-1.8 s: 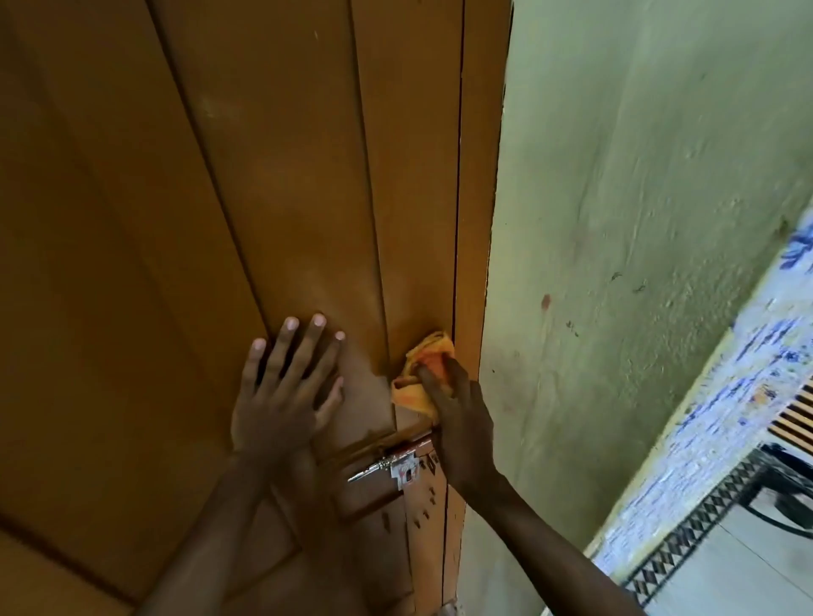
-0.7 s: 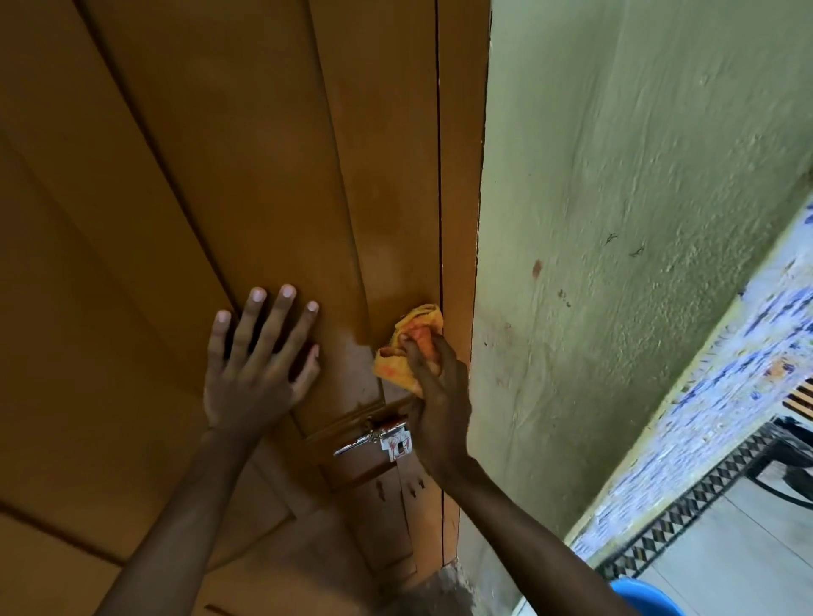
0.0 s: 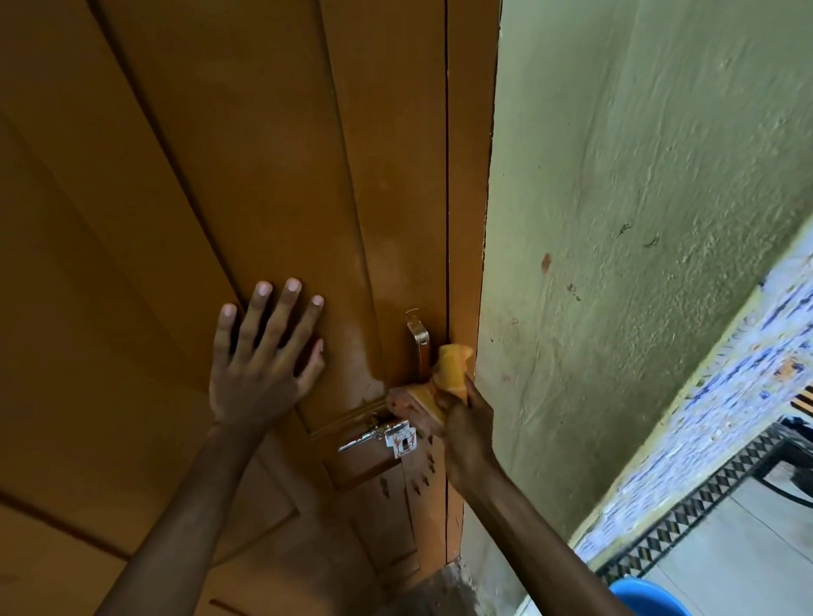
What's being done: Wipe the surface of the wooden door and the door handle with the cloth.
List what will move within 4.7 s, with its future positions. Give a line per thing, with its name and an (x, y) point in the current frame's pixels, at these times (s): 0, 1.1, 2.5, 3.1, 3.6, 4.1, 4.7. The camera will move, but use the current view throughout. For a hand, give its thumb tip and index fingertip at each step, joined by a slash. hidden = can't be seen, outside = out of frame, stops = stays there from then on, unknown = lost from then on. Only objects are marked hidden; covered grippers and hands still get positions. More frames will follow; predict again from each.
orange and yellow cloth: (434, 387) (432, 364) (448, 346) (439, 359) (430, 366) (431, 361) (445, 361)
right hand: (438, 396)/(442, 372) (427, 355)/(433, 357) (446, 351)/(451, 326) (437, 346)/(429, 325) (432, 365)/(413, 336) (438, 370)/(433, 349) (437, 345)/(426, 336)

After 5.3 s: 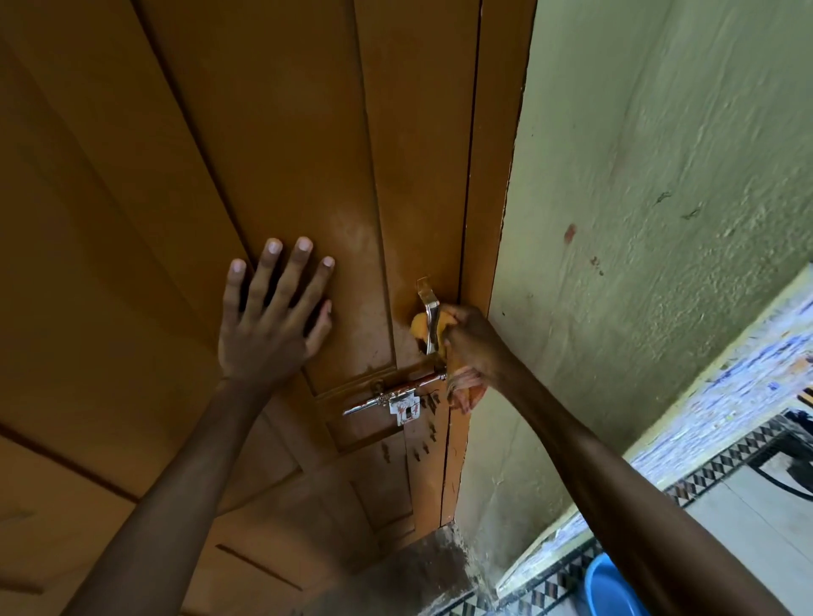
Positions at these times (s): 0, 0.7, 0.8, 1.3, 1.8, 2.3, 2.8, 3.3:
orange and yellow cloth: (450, 351) (440, 361) (436, 376) (440, 366) (404, 383) (416, 392) (418, 387) (415, 384)
left hand: (322, 297)/(317, 253) (321, 297)/(315, 252) (321, 297)/(317, 254) (319, 297)/(313, 254) (318, 295)/(314, 252) (317, 301)/(318, 259) (322, 334)/(331, 294) (324, 333)/(333, 295)
right hand: (429, 328)/(420, 320) (435, 359)/(436, 329) (440, 366)/(437, 340) (442, 355)/(438, 340) (423, 365)/(429, 360) (438, 374)/(440, 368) (394, 403)/(403, 374) (401, 390)/(415, 375)

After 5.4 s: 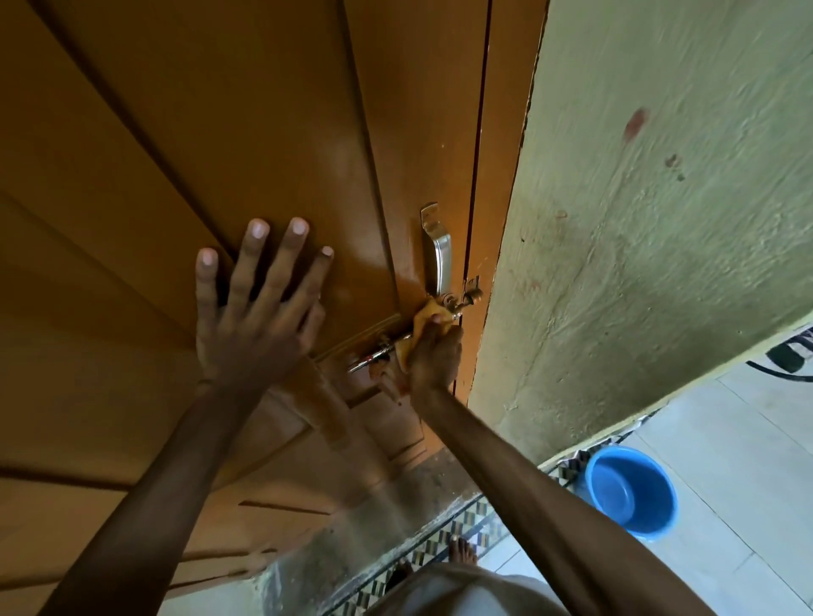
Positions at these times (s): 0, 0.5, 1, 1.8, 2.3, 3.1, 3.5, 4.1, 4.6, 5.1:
orange and yellow cloth: (417, 340) (409, 360) (342, 398) (377, 411) (370, 402) (360, 389) (368, 398) (342, 403) (375, 402) (388, 379)
right hand: (433, 314)/(439, 319) (423, 328)/(427, 333) (362, 357)/(355, 364) (402, 387)/(402, 388) unknown

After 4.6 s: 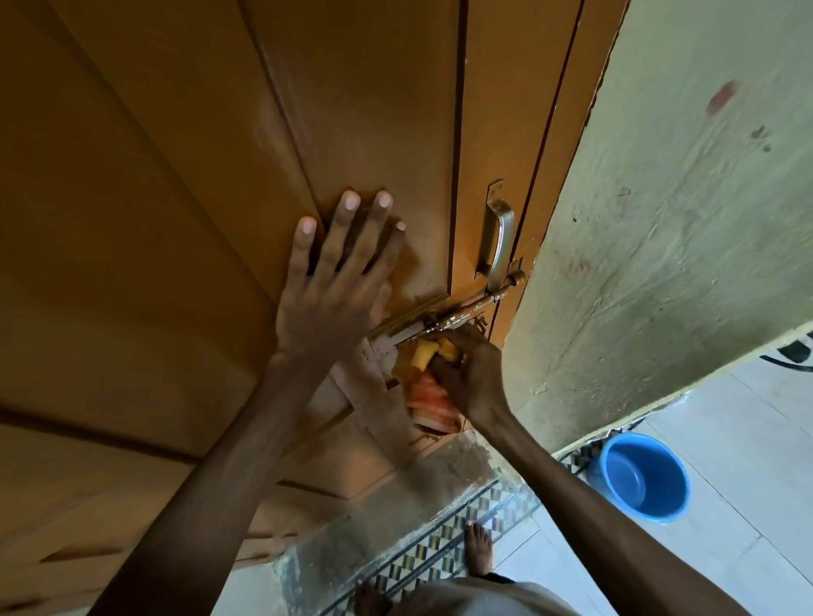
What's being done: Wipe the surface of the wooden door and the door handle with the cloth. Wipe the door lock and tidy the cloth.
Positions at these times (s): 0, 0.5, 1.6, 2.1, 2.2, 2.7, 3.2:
orange and yellow cloth: (429, 378) (440, 356) hidden hidden hidden (474, 365) (559, 364)
left hand: (377, 259)/(395, 216) (378, 257)/(393, 212) (424, 341)/(441, 298) unknown
right hand: (436, 353)/(431, 336) (446, 341)/(448, 324) unknown

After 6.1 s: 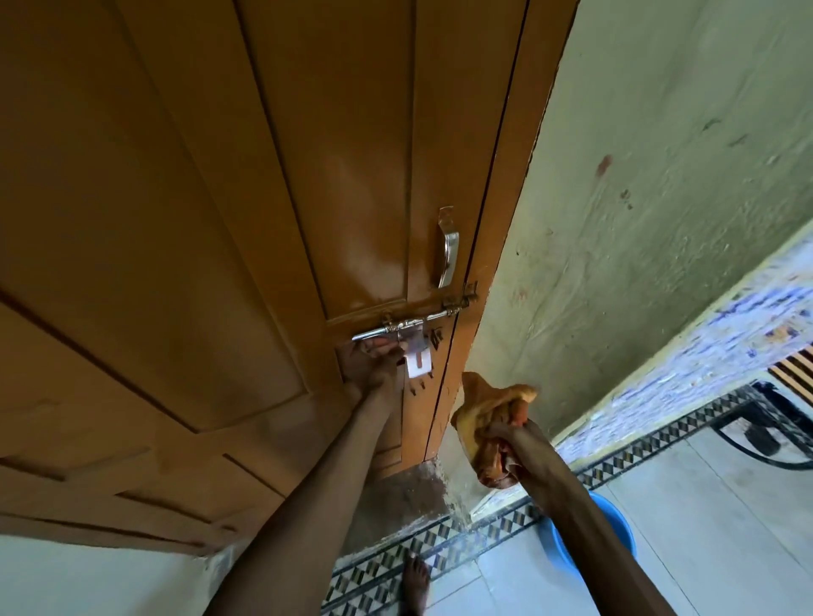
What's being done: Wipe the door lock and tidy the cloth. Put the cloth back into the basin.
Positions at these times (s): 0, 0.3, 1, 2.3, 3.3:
orange and yellow cloth: (492, 425) (541, 473) (738, 584) (684, 551) (809, 547)
right hand: (481, 433)/(478, 419) (529, 479)/(521, 457) (739, 535)/(679, 534) (715, 538)/(680, 487) outside/(760, 518)

